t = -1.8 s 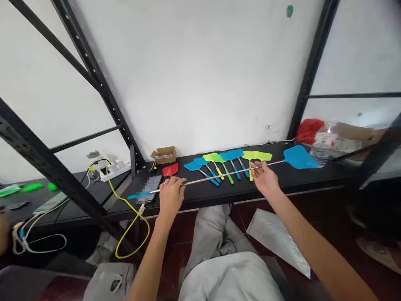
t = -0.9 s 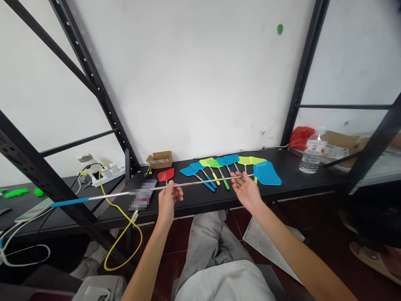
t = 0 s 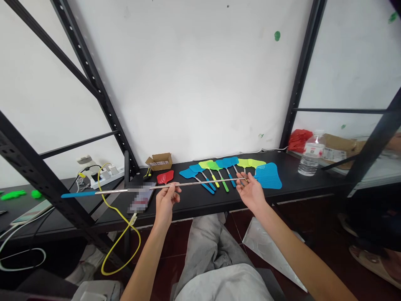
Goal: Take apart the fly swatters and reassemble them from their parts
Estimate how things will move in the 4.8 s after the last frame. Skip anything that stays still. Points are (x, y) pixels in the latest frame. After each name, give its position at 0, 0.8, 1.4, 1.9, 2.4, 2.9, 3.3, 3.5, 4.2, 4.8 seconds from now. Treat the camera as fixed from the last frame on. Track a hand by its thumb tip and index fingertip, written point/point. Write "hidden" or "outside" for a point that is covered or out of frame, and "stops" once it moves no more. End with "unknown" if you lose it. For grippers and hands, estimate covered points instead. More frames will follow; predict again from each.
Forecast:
blue telescopic fly swatter: (185, 184) (189, 185) (186, 186) (191, 186) (192, 185) (193, 185) (197, 184) (203, 187) (215, 188) (210, 188)
left hand: (175, 184)/(179, 185) (176, 184)/(178, 188) (164, 187)/(167, 189) (168, 186)/(170, 192) (175, 186)/(179, 191) (173, 185)/(176, 189) (172, 186)/(175, 187) (157, 185)/(163, 192) (151, 189)/(154, 200) (162, 186)/(168, 199)
right hand: (247, 173)/(245, 174) (247, 175)/(244, 175) (237, 178)/(234, 180) (243, 176)/(239, 178) (250, 174)/(247, 175) (247, 173)/(243, 175) (267, 170)/(256, 168) (283, 171)/(266, 167) (294, 168)/(277, 167) (274, 168)/(257, 171)

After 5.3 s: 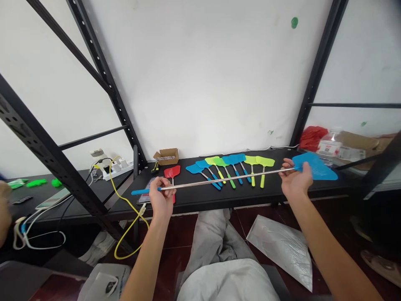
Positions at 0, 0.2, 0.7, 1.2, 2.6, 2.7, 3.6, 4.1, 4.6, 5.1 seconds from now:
blue telescopic fly swatter: (235, 177) (238, 177) (237, 178) (236, 178) (231, 175) (218, 173) (217, 185) (215, 188) (227, 181) (233, 192)
left hand: (161, 177)/(167, 186) (163, 178)/(169, 188) (170, 181)/(175, 195) (181, 180)/(183, 195) (186, 181)/(187, 197) (178, 180)/(179, 196) (182, 182)/(179, 198) (186, 184)/(184, 200) (189, 184)/(191, 184) (206, 209)/(205, 220)
right hand: (308, 162)/(289, 161) (312, 162)/(292, 161) (307, 162)/(288, 162) (288, 161)/(272, 161) (277, 164)/(266, 166) (285, 161)/(272, 161) (254, 171)/(252, 172) (245, 176)/(238, 178) (254, 170)/(253, 174) (260, 166)/(254, 167)

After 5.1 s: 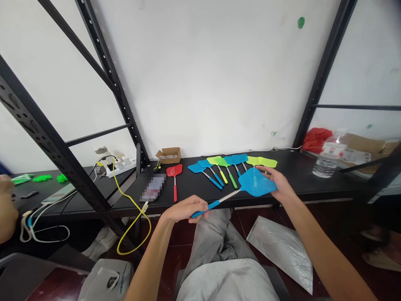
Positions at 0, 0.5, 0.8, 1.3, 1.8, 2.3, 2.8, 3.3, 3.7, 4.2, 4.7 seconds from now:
blue telescopic fly swatter: (236, 192) (187, 179) (193, 181) (197, 180) stops
red telescopic fly swatter: (175, 181) (175, 181) (175, 181) (175, 181) (177, 182) (176, 176) (227, 176) (235, 184) (227, 191) (229, 193) (231, 191)
left hand: (208, 208)/(207, 219) (196, 185)/(195, 195) (200, 187)/(196, 201) (195, 190)/(194, 185) (181, 193)/(178, 187) (180, 188)/(181, 182) (212, 191)/(218, 186) (221, 201)/(227, 195) (227, 197)/(227, 208) (227, 195)/(228, 210) (232, 199)/(225, 213)
right hand: (263, 167)/(257, 167) (264, 168)/(257, 169) (261, 168)/(254, 170) (258, 168)/(251, 171) (256, 169)/(249, 173) (254, 170)/(247, 173) (244, 172)/(236, 175) (240, 175)/(234, 179) (228, 185)/(222, 190) (230, 183)/(227, 191) (236, 178)/(232, 186)

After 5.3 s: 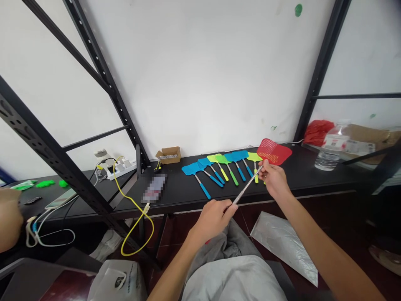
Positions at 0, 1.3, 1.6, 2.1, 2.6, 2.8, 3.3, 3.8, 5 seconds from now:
red telescopic fly swatter: (247, 186) (233, 194) (238, 196) (233, 188) (228, 191) (228, 191) (236, 183) (244, 178) (238, 175)
left hand: (236, 205)/(229, 218) (235, 195)/(234, 209) (237, 201)/(236, 216) (223, 199)/(221, 210) (224, 197)/(222, 209) (224, 197)/(221, 209) (219, 197)/(216, 208) (217, 197)/(212, 209) (191, 200)/(184, 206)
right hand: (265, 159)/(260, 165) (239, 171)/(235, 181) (255, 163)/(252, 171) (255, 163)/(250, 168) (232, 178)/(227, 188) (235, 175)/(230, 186) (251, 164)/(246, 172) (266, 157)/(261, 165) (276, 154)/(272, 161)

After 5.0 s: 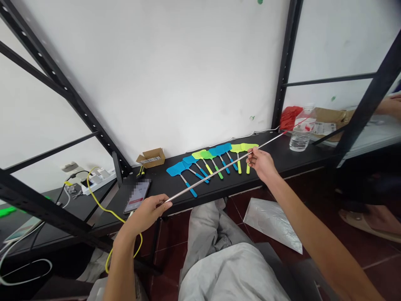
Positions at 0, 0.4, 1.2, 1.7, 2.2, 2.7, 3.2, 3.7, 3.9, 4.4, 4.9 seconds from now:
red telescopic fly swatter: (216, 172) (215, 167) (173, 181) (165, 181) (164, 184) (185, 179) (183, 178) (184, 176) (185, 175) (195, 171) (204, 169)
left hand: (173, 204)/(167, 212) (166, 192)/(164, 187) (153, 179)/(155, 192) (141, 181)/(142, 192) (116, 188)/(129, 200) (106, 195)/(114, 209) (106, 196)/(111, 211) (133, 187)/(135, 203) (125, 185)/(131, 204) (124, 189)/(126, 205) (151, 183)/(154, 202)
right hand: (252, 146)/(249, 152) (250, 146)/(243, 155) (235, 156)/(227, 160) (259, 148)/(249, 153) (271, 144)/(260, 148) (289, 144)/(283, 147) (289, 140)/(282, 149) (270, 140)/(264, 153) (274, 139)/(269, 149) (281, 138)/(275, 150) (262, 141)/(258, 152)

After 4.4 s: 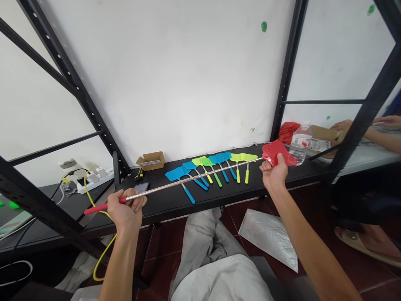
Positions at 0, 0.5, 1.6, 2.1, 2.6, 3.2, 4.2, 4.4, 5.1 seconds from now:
red telescopic fly swatter: (197, 176) (206, 175) (220, 175) (222, 174) (224, 176) (222, 177) (226, 179) (221, 184) (212, 178)
left hand: (127, 189)/(127, 205) (153, 185)/(155, 204) (162, 188)/(161, 205) (168, 186)/(167, 205) (174, 190)/(172, 211) (172, 190)/(169, 211) (195, 202)/(200, 213) (204, 198)/(211, 208) (208, 194)/(213, 204)
right hand: (281, 150)/(275, 161) (263, 152)/(258, 162) (267, 154)/(262, 165) (264, 154)/(259, 164) (263, 156)/(257, 168) (261, 157)/(256, 171) (262, 153)/(259, 160) (244, 161)/(239, 167) (207, 186)/(205, 194)

